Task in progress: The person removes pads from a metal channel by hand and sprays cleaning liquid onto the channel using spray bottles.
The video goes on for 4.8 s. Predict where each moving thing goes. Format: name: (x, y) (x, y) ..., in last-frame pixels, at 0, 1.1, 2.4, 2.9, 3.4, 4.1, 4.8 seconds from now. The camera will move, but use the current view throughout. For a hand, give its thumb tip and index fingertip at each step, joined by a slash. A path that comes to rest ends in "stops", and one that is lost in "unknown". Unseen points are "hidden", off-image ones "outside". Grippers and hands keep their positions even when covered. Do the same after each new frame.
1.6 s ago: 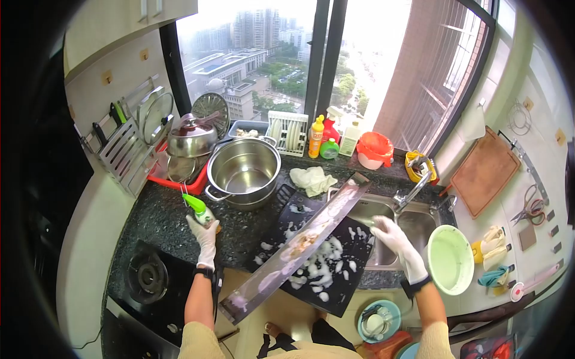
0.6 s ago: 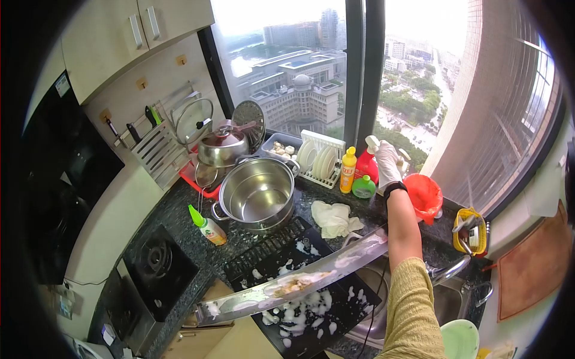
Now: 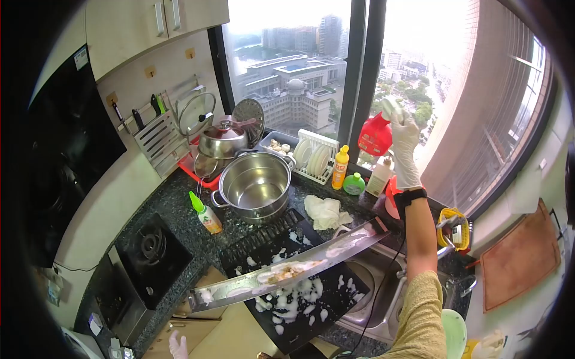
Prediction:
red spray bottle with white trigger: (377, 132) (232, 320) (259, 357) (238, 355) (230, 349) (230, 349) (219, 349)
long metal channel: (292, 271) (292, 271) (292, 271) (276, 273) (271, 279) (261, 289) (251, 298)
left hand: (185, 340)/(175, 331) (225, 349)/(201, 328) (182, 314)/(190, 313) (193, 303)/(193, 298) (192, 308)/(191, 301) stops
right hand: (393, 114)/(399, 111) (234, 335)/(235, 322) (241, 349)/(245, 335) (211, 345)/(212, 331) (199, 331)/(204, 322) (196, 333)/(201, 323) (200, 344)/(198, 330)

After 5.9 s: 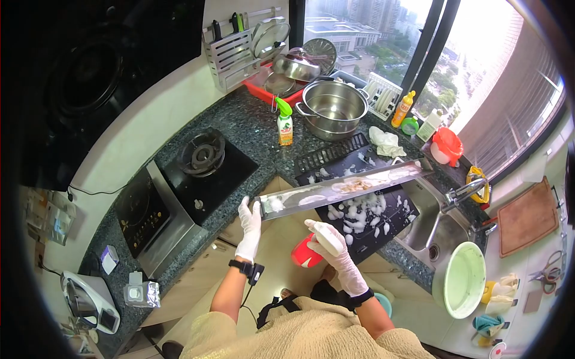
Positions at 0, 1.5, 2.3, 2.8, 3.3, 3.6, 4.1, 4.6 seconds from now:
red spray bottle with white trigger: (312, 249) (302, 261) (298, 264) (299, 257) (300, 244) (307, 236) (294, 259) (312, 235)
left hand: (257, 204)/(252, 197) (294, 217)/(297, 221) (286, 219)/(290, 219) (288, 228)/(292, 222) (283, 246)/(288, 234) (281, 251)/(286, 240) (279, 247)/(286, 240) (276, 255)/(281, 246)
right hand: (309, 245)/(312, 225) (303, 242)/(299, 226) (300, 237)/(297, 233) (291, 244)/(291, 226) (287, 249)/(284, 236) (288, 249)/(286, 233) (285, 257)/(281, 240) (289, 251)/(284, 236)

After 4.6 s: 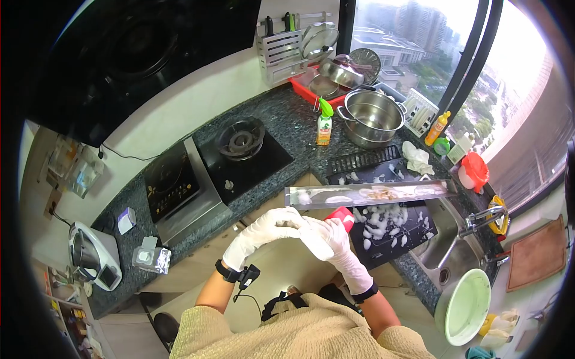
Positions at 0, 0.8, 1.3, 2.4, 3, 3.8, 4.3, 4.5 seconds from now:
red spray bottle with white trigger: (336, 223) (330, 215) (294, 245) (272, 286) (280, 310) (291, 308) (284, 305) (284, 306)
left hand: (299, 236)/(305, 229) (297, 241)/(304, 233) (287, 243)/(291, 232) (256, 273)/(253, 263) (253, 294)/(249, 287) (264, 291)/(262, 283) (257, 287)/(255, 278) (255, 287)/(252, 277)
right hand: (311, 237)/(310, 220) (309, 238)/(307, 223) (291, 250)/(288, 232) (274, 276)/(268, 266) (266, 298)/(249, 292) (279, 296)/(267, 288) (274, 292)/(255, 280) (269, 294)/(251, 283)

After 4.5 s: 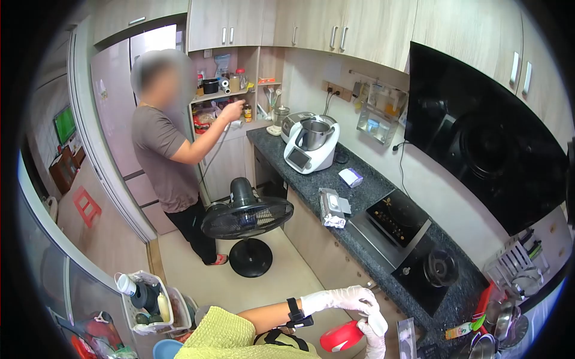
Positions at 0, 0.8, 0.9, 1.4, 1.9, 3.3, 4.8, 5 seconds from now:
red spray bottle with white trigger: (347, 336) (359, 325) (354, 328) (312, 320) (304, 288) (325, 315) (374, 351) (364, 356)
left hand: (370, 313)/(374, 309) (380, 303)/(384, 300) (380, 306)/(383, 303) (335, 295)/(337, 293) (312, 265)/(316, 266) (345, 290)/(348, 290) (393, 342)/(398, 342) (399, 344)/(404, 344)
right hand: (358, 323)/(364, 309) (367, 317)/(372, 309) (368, 319)/(372, 305) (317, 285)/(316, 272) (308, 276)/(308, 264) (336, 307)/(342, 293) (371, 346)/(387, 340) (375, 348)/(391, 345)

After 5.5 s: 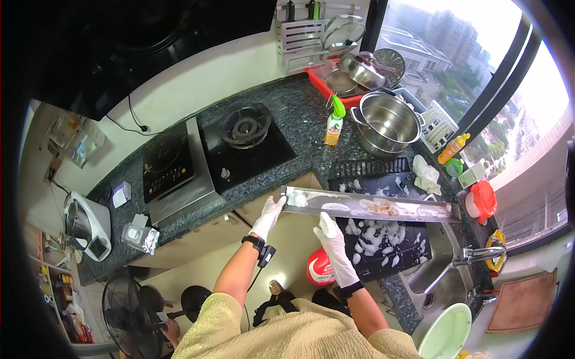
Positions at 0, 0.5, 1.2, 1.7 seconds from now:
red spray bottle with white trigger: (323, 262) (311, 258) (300, 262) (304, 269)
left hand: (284, 198)/(274, 197) (287, 200)/(287, 199) (285, 208)/(284, 203) (285, 209)/(284, 204)
right hand: (315, 230)/(323, 219) (297, 227)/(305, 216) (288, 231)/(295, 220) (294, 237)/(301, 225)

